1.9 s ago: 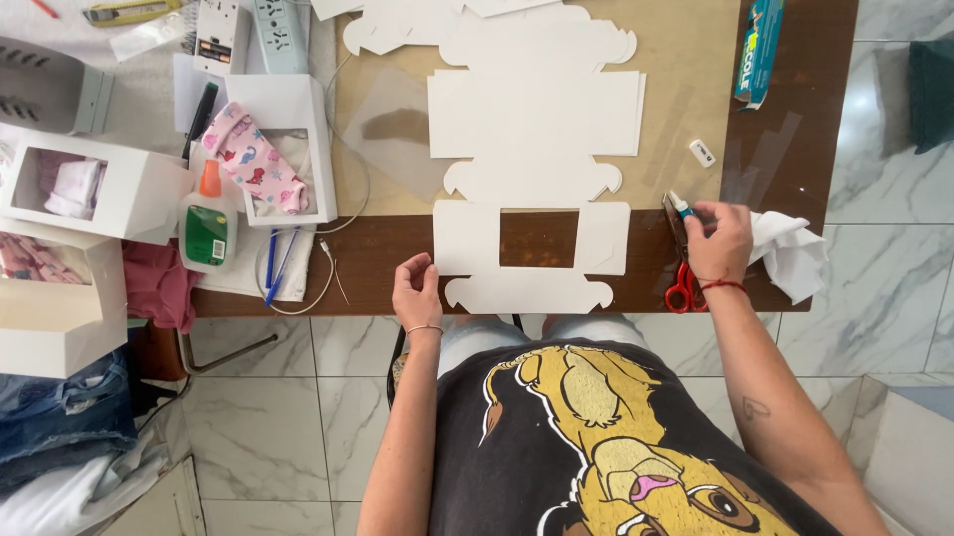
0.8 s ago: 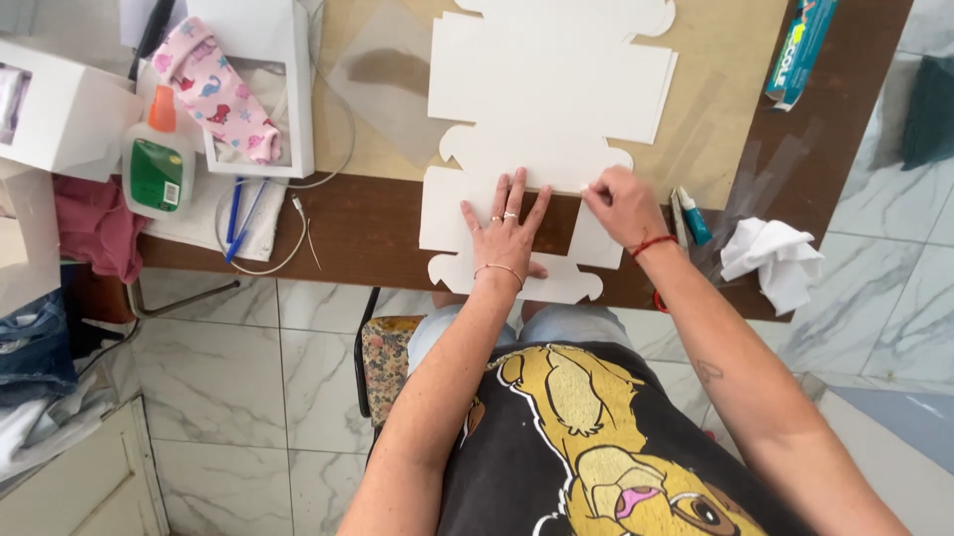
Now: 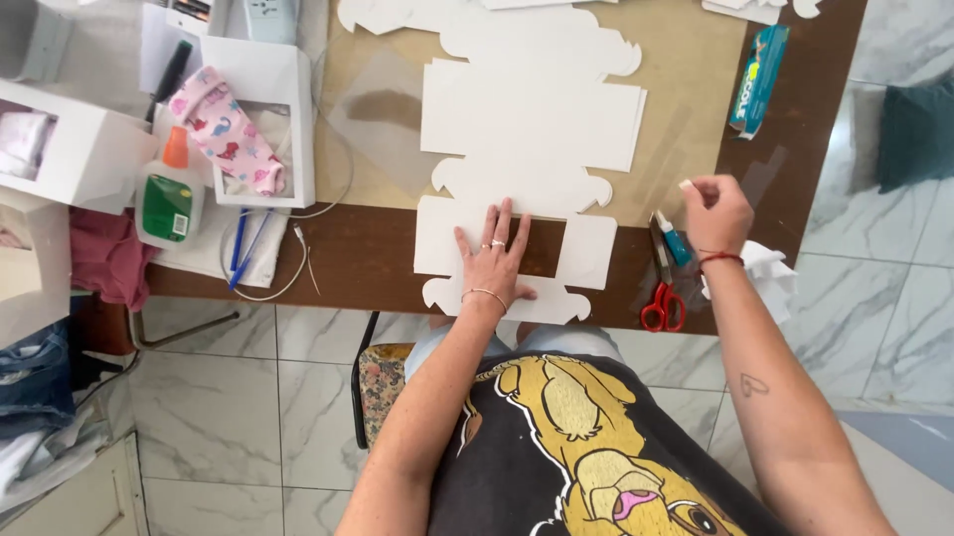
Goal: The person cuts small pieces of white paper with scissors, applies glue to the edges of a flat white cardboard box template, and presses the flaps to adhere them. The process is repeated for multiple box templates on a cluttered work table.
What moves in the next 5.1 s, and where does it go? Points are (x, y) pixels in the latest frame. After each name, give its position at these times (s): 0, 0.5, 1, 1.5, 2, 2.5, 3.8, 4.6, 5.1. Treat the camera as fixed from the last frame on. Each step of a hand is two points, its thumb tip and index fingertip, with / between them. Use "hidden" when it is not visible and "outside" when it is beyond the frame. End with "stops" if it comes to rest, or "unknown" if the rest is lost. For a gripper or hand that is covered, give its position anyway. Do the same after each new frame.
small white eraser: (687, 186) (681, 211) stops
clear plastic sheet: (379, 116) (379, 116) (379, 116) (379, 116) (373, 115) (344, 131) (508, 229) (509, 232) (546, 211)
left hand: (532, 298)/(531, 216) (544, 302)/(535, 214) (506, 264)/(488, 280) (372, 170)/(343, 164) (409, 154)/(351, 143) (323, 161)/(320, 157) (464, 270)/(464, 263) (468, 271)/(459, 267) (520, 249)/(514, 237)
right hand: (684, 188)/(694, 185) (614, 179)/(589, 192) (679, 227)/(687, 222) (616, 239)/(614, 232) (589, 278)/(589, 262) (570, 289)/(563, 246) (552, 261)/(563, 255) (556, 263)/(565, 256) (574, 286)/(580, 279)

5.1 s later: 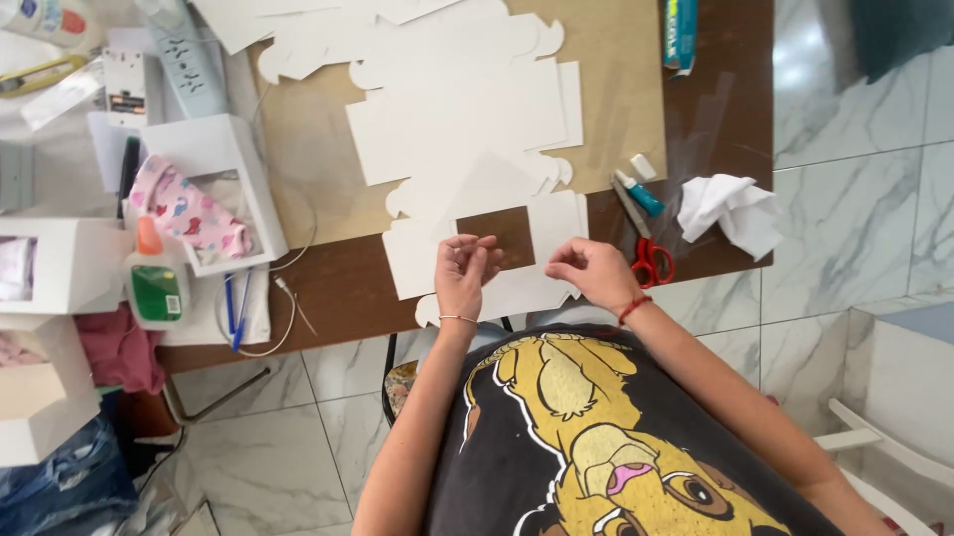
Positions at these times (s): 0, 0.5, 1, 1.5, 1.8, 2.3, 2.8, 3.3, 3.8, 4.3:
red-handled scissors: (642, 234) (650, 237) (677, 295) (665, 276) (664, 273) (666, 277) (664, 270) (665, 262) (651, 257) (639, 241)
clear plastic sheet: (498, 205) (549, 161) (564, 142) (573, 154) (574, 155) (584, 167) (618, 211) (632, 249) (619, 252) (569, 229)
left hand: (481, 248)/(473, 238) (532, 203)/(534, 187) (554, 184)/(555, 169) (565, 195)/(565, 182) (567, 195)/(567, 183) (570, 204)/(578, 194) (581, 223)/(590, 212) (588, 242)/(595, 232) (585, 250)/(588, 240) (546, 248)/(546, 234)
right hand: (545, 269)/(551, 261) (649, 277)/(658, 250) (674, 341)/(658, 319) (650, 316)/(645, 291) (647, 312)/(646, 286) (642, 308)/(652, 297) (638, 298)/(645, 292) (638, 290)/(643, 279) (629, 281)/(633, 274) (624, 275)/(636, 267)

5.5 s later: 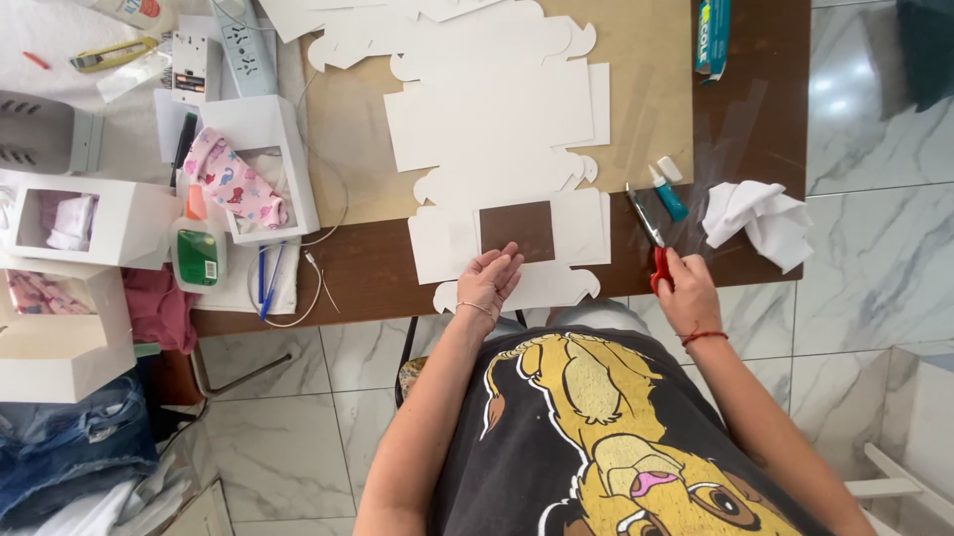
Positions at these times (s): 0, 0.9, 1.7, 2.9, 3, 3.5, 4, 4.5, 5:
red-handled scissors: (657, 244) (626, 223) (626, 223) (626, 223) (651, 228) (682, 231) (806, 250) (815, 242) (823, 232)
clear plastic sheet: (516, 228) (507, 228) (505, 229) (512, 227) (513, 221) (539, 191) (544, 158) (568, 178) (564, 177)
left hand: (510, 258)/(496, 254) (472, 257)/(460, 251) (462, 260)/(451, 253) (473, 235)/(467, 227) (475, 235)/(469, 226) (517, 205)/(522, 195) (522, 169)/(521, 163) (543, 188)/(542, 182) (540, 187)/(541, 182)
right hand: (661, 279)/(667, 250) (555, 244)/(561, 234) (553, 249)/(561, 244) (606, 246)/(609, 239) (649, 260)/(656, 238) (659, 284)/(670, 254) (702, 342)/(693, 312) (677, 339)/(664, 294) (686, 334)/(661, 295)

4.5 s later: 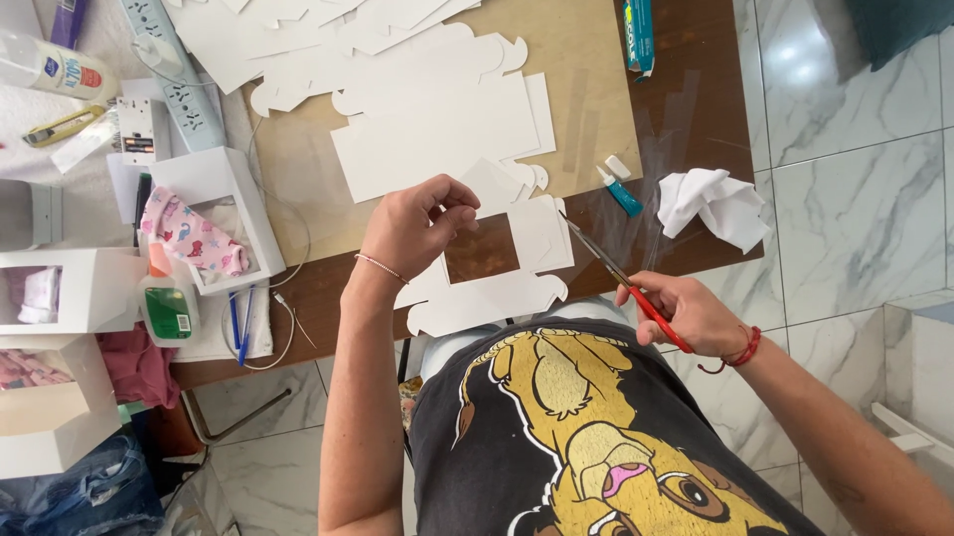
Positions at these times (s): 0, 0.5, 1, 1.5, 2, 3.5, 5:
red-handled scissors: (628, 283) (614, 281) (610, 271) (604, 264) (606, 255) (519, 243) (512, 259)
clear plastic sheet: (496, 203) (493, 202) (497, 202) (497, 200) (510, 207) (472, 245) (474, 245)
left hand: (474, 215)/(473, 210) (471, 214)/(472, 210) (474, 217)/(475, 210) (475, 215)/(474, 210) (490, 225)/(493, 219) (436, 267)/(435, 264) (439, 262)/(437, 261)
right hand: (629, 342)/(616, 297) (633, 337)/(612, 299) (626, 336)/(612, 293) (617, 330)/(616, 293) (613, 313)/(613, 295) (565, 272)/(582, 269) (571, 277)/(586, 273)

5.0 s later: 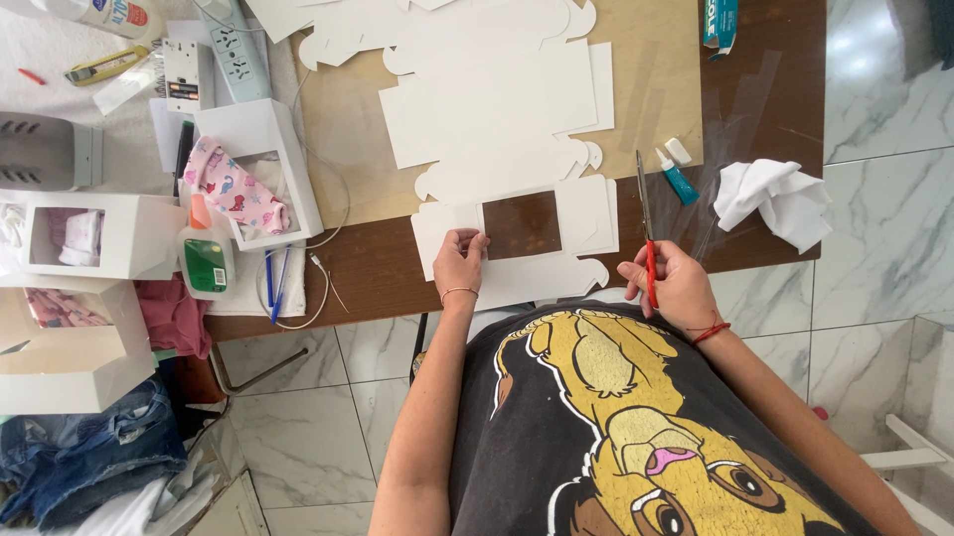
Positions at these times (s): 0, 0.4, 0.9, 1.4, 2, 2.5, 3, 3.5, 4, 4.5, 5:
red-handled scissors: (648, 238) (672, 200) (705, 237) (696, 289) (685, 286) (694, 277) (701, 265) (674, 224) (662, 228) stops
clear plastic sheet: (517, 220) (538, 227) (579, 175) (620, 207) (623, 210) (662, 227) (673, 225) (524, 205) (514, 220) stops
left hand: (480, 236)/(477, 234) (522, 234)/(520, 227) (584, 185)/(573, 163) (594, 223)/(596, 210) (601, 232)/(602, 221) (635, 249)/(640, 238) (653, 244)/(653, 235) (513, 228)/(506, 230) (506, 245)/(488, 242) (478, 261)/(470, 260) (477, 262)/(468, 263)
right hand: (623, 263)/(638, 259) (629, 235)/(660, 224) (660, 282)/(678, 257) (685, 344)/(674, 296) (667, 337)/(670, 305) (670, 318)/(673, 293) (682, 297)/(686, 289) (682, 261)/(688, 229) (556, 228)/(562, 221) (547, 234)/(563, 229) (549, 236)/(563, 229)

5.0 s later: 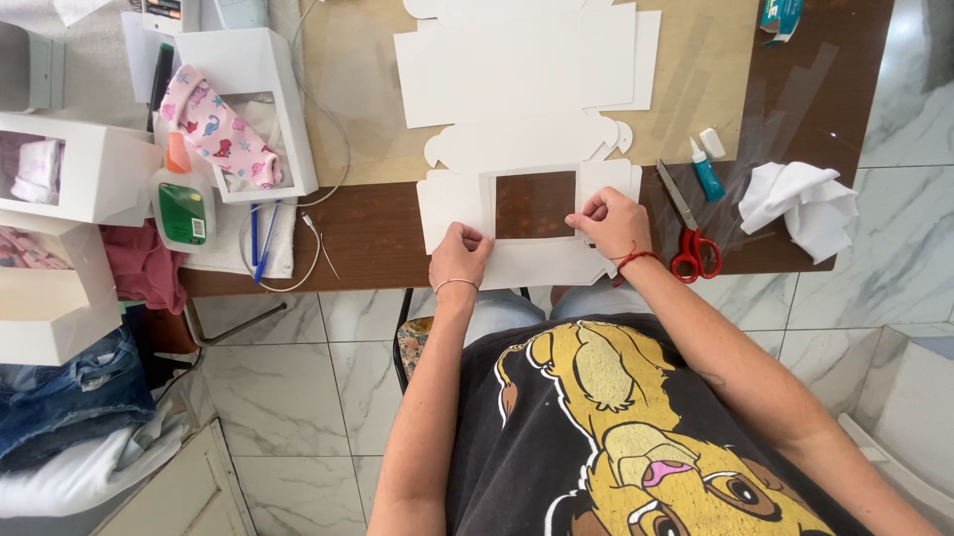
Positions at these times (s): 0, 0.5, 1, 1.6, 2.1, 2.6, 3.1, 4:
teal glue tube: (707, 173) (707, 173) (707, 173) (706, 167) (639, 185) (615, 177) (612, 178) (612, 219)
clear plastic sheet: (532, 204) (533, 203) (533, 203) (475, 182) (419, 202) stops
left hand: (491, 242)/(480, 242) (491, 244)/(480, 243) (486, 226)/(469, 209) (429, 217)/(426, 214) (424, 229)/(428, 236) (434, 220)/(435, 228) (439, 224)/(437, 227) (439, 226)/(438, 227)
right hand: (569, 221)/(585, 216) (568, 221)/(585, 217) (569, 220)/(585, 216) (689, 179)/(715, 163) (628, 191)/(628, 185) (604, 181)/(605, 181) (599, 186)/(604, 187) (597, 226)/(601, 228)

